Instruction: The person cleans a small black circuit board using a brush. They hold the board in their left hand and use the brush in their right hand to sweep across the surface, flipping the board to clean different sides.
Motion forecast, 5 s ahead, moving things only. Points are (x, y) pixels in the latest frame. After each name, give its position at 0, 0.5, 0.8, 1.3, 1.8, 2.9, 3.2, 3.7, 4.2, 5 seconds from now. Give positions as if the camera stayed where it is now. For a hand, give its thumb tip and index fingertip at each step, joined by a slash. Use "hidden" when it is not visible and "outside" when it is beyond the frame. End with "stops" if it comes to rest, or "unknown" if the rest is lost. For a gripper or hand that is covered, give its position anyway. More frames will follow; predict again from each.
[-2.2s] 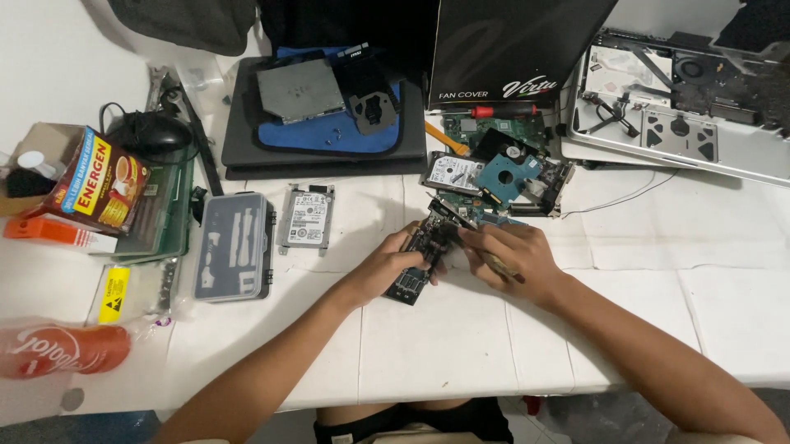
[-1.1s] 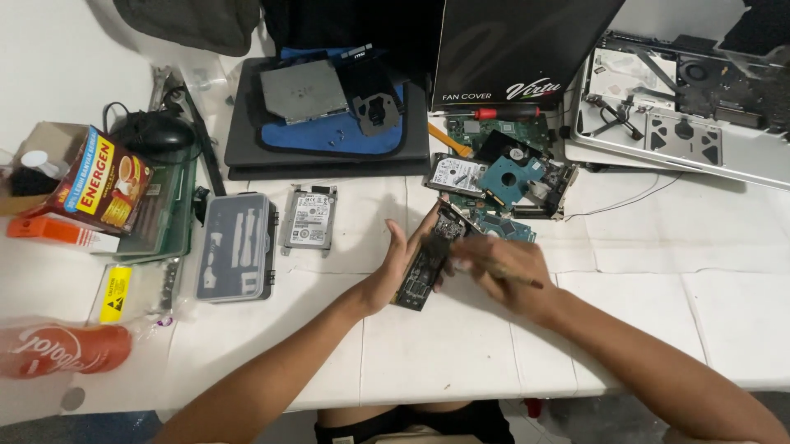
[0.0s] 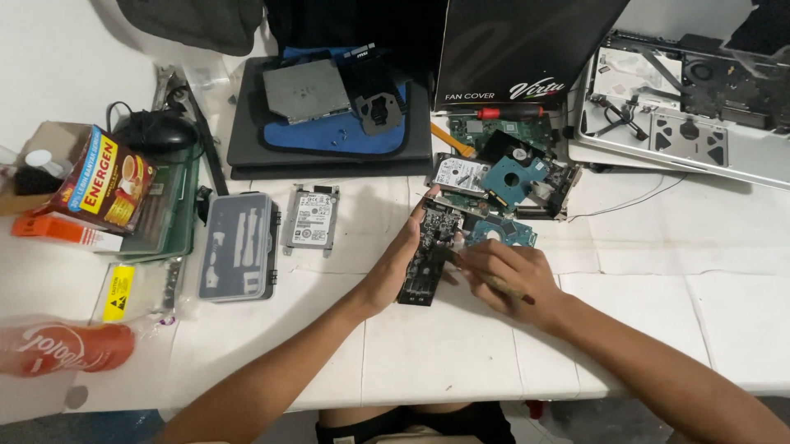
small black circuit board: (428, 253) (426, 254) (427, 250) (437, 269) (437, 268) stops
wooden-handled brush: (486, 277) (463, 310) (473, 304) (503, 258) (489, 280) (490, 280) (503, 255) (484, 295) (466, 319) (467, 318)
left hand: (414, 220)/(434, 188) (402, 219)/(429, 191) (404, 213)/(427, 183) (396, 234)/(451, 217) (398, 228)/(456, 224) (389, 229)/(449, 206) (393, 228)/(454, 209) (389, 239)/(447, 215) (385, 229)/(451, 208) (384, 237)/(437, 221)
right hand: (464, 281)/(456, 272) (448, 307)/(442, 298) (454, 297)/(449, 290) (478, 259)/(469, 252) (475, 278)/(462, 272) (472, 279)/(458, 270) (481, 261)/(468, 251) (466, 287)/(451, 277) (448, 313)/(432, 301) (449, 311)/(433, 302)

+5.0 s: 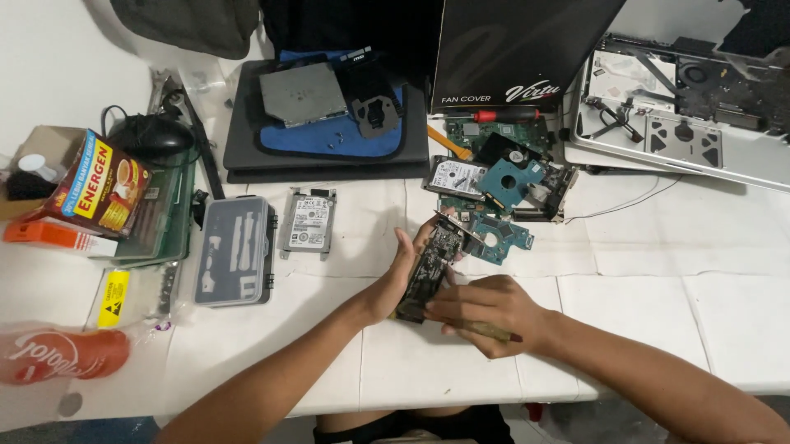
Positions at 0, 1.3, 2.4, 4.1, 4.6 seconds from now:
wooden-handled brush: (464, 322) (486, 273) (464, 288) (457, 244) (461, 241)
left hand: (381, 240)/(434, 224) (394, 229)/(438, 223) (422, 232)/(431, 226) (452, 277)/(464, 247) (458, 283)/(468, 257)
right hand: (446, 315)/(431, 305) (470, 274)/(455, 264) (444, 300)/(440, 296) (554, 13)/outside unknown

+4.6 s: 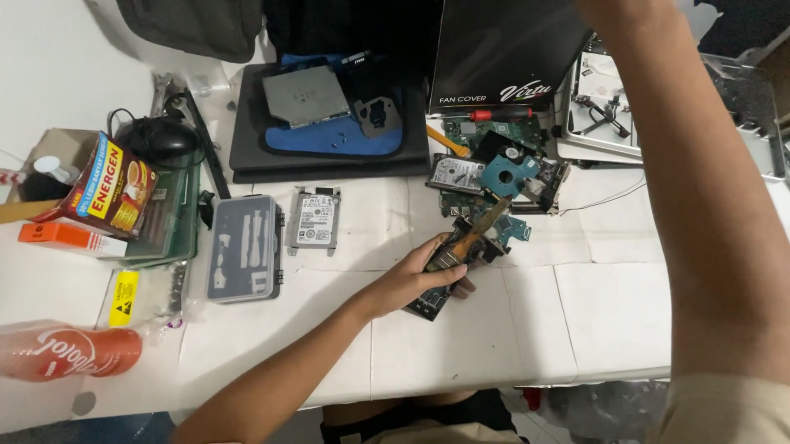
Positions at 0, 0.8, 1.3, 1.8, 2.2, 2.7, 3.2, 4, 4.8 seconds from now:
small black circuit board: (448, 269) (451, 261) (447, 241) (426, 232) (419, 242) (428, 246) (434, 250) (434, 256) (438, 256)
wooden-handled brush: (470, 237) (471, 228) (468, 219) (524, 261) (488, 269) (500, 235) (474, 271) (486, 250) (514, 221)
left hand: (470, 277)/(476, 252) (467, 264)/(476, 230) (458, 246)/(467, 216) (431, 232)/(413, 195) (426, 220)/(418, 208) (417, 205)/(421, 198) (426, 207)/(452, 208) (422, 227)/(424, 217) (423, 229)/(444, 225)

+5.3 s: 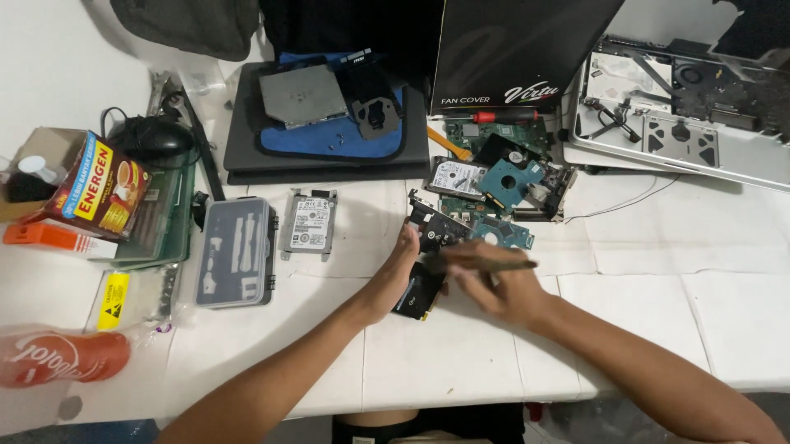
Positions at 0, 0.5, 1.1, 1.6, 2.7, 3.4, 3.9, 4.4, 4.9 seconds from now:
small black circuit board: (427, 263) (425, 259) (413, 251) (426, 262) (428, 267) (435, 263) (420, 237) (416, 248) (424, 257)
wooden-handled brush: (479, 263) (487, 266) (450, 314) (486, 265) (495, 253) (518, 255) (562, 215) (506, 232) (481, 273)
left hand: (414, 233)/(415, 227) (405, 226)/(411, 218) (379, 214)/(431, 220) (407, 224)/(413, 220) (406, 228)/(427, 230) (425, 238)/(432, 220) (428, 242)/(434, 205) (425, 257)/(416, 217) (427, 260)/(422, 222)
right hand: (453, 259)/(450, 252) (458, 268)/(449, 258) (438, 308)/(428, 303) (458, 269)/(448, 262) (460, 254)/(457, 248) (481, 250)/(472, 240) (538, 220)/(516, 212) (498, 235)/(485, 225) (452, 249)/(449, 243)

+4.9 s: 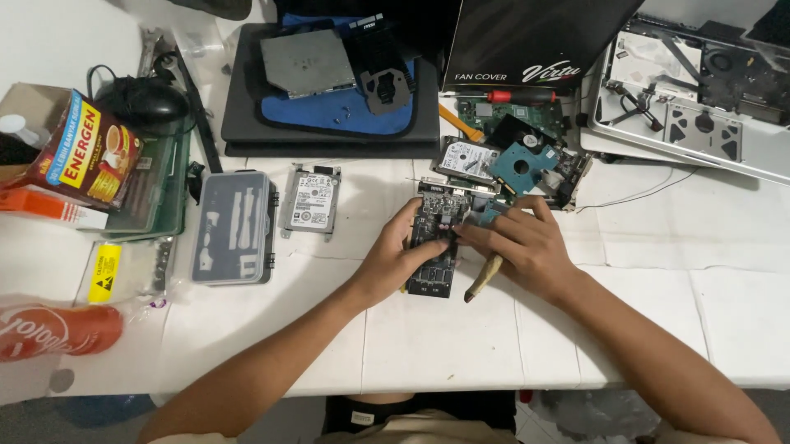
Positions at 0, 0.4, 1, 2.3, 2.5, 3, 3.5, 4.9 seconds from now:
small black circuit board: (434, 243) (433, 243) (436, 243) (444, 239) (446, 234) (449, 233) (452, 224) (433, 226)
wooden-handled brush: (494, 263) (485, 264) (496, 250) (503, 218) (520, 207) (518, 213) (534, 207) (502, 231)
left hand: (438, 247)/(434, 207) (438, 245)/(422, 204) (433, 241)/(432, 208) (456, 245)/(458, 226) (455, 246)/(459, 228) (455, 252)/(464, 232) (465, 250)/(454, 210) (427, 193)/(443, 187)
right hand: (465, 236)/(462, 231) (467, 238)/(464, 228) (476, 227)/(473, 216) (481, 216)/(492, 188) (475, 224)/(483, 185) (478, 230)/(485, 199) (487, 212)/(493, 192) (469, 235)/(480, 226)

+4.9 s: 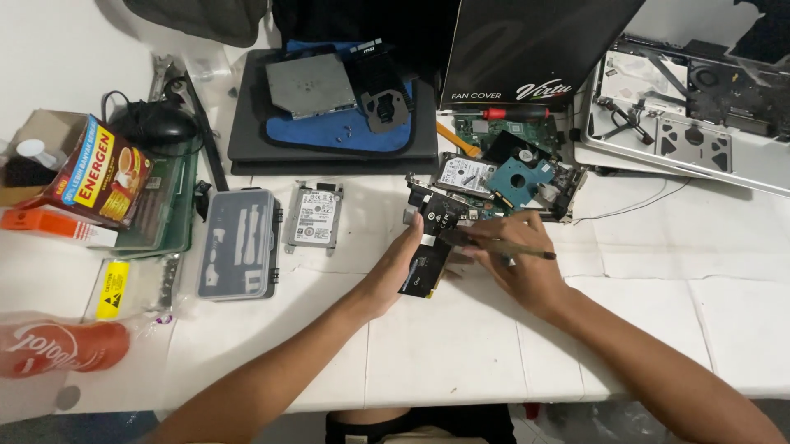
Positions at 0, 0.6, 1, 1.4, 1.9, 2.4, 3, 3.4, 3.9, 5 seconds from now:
small black circuit board: (431, 242) (428, 240) (435, 245) (437, 251) (441, 257) (442, 261) (445, 259) (444, 256) (441, 255) (440, 261)
wooden-handled brush: (499, 245) (489, 256) (496, 249) (496, 254) (520, 235) (488, 283) (523, 231) (521, 225) (512, 246) (511, 251)
left hand: (424, 210)/(440, 203) (424, 206)/(445, 208) (426, 208)/(440, 206) (420, 215)/(435, 217) (414, 224)/(472, 249) (418, 236)/(457, 261) (418, 223)/(472, 272) (416, 221)/(470, 262) (414, 220)/(470, 261) (403, 227)/(466, 251)
right hand: (466, 250)/(477, 241) (460, 257)/(468, 249) (464, 256)/(466, 242) (457, 261)/(465, 247) (482, 237)/(487, 246) (459, 277)/(465, 269) (485, 234)/(490, 234) (490, 230)/(491, 230) (481, 244)/(481, 243) (476, 254)/(479, 251)

